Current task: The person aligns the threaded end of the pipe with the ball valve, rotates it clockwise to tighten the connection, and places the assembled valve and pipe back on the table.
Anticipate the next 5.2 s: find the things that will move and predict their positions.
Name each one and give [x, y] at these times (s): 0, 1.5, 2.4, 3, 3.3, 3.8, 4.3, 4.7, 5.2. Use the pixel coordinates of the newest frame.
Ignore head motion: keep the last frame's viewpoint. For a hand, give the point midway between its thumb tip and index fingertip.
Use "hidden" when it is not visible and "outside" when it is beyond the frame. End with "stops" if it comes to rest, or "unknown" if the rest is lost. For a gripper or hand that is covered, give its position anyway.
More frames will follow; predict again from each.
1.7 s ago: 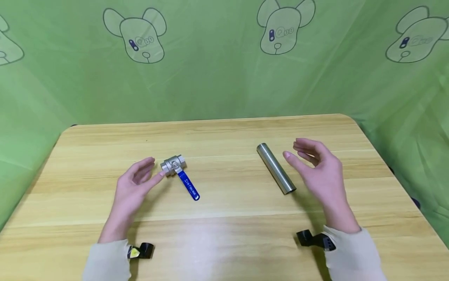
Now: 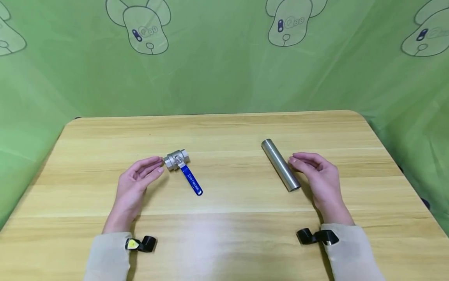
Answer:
metal ball valve with blue handle: [180, 163] [180, 164] [181, 164] [193, 171] [198, 173] [206, 176] [210, 179] [210, 181] [209, 183]
threaded steel pipe: [281, 165] [281, 165] [281, 164] [276, 167] [274, 168] [261, 174] [256, 174] stops
left hand: [172, 163] [187, 162] [189, 163] [202, 168] [206, 171] [213, 172] [220, 176] stops
right hand: [300, 157] [293, 168] [292, 171] [290, 170] [287, 170] [276, 173] stops

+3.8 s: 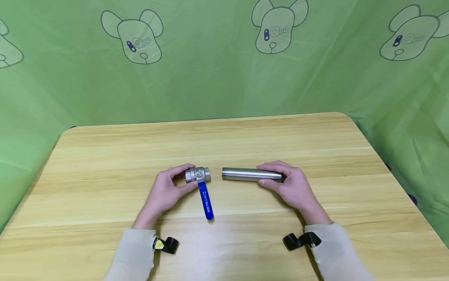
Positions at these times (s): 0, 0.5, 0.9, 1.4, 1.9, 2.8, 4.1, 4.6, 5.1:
threaded steel pipe: [253, 175] [248, 175] [247, 177] [246, 177] [243, 170] [241, 170] [241, 169] stops
right hand: [267, 173] [265, 173] [265, 175] [265, 173] [264, 164] [266, 158] [266, 161] [269, 157] [268, 155]

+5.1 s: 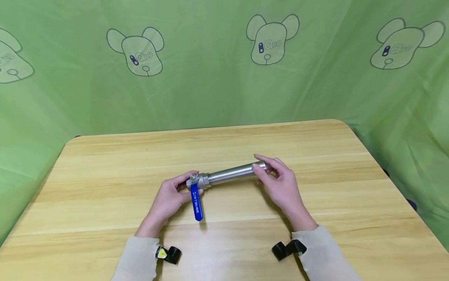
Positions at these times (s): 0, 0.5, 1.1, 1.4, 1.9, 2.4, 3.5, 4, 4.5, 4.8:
right hand: [265, 160] [267, 161] [267, 169] [264, 166] [262, 171] [262, 173] [266, 161] [264, 167] stops

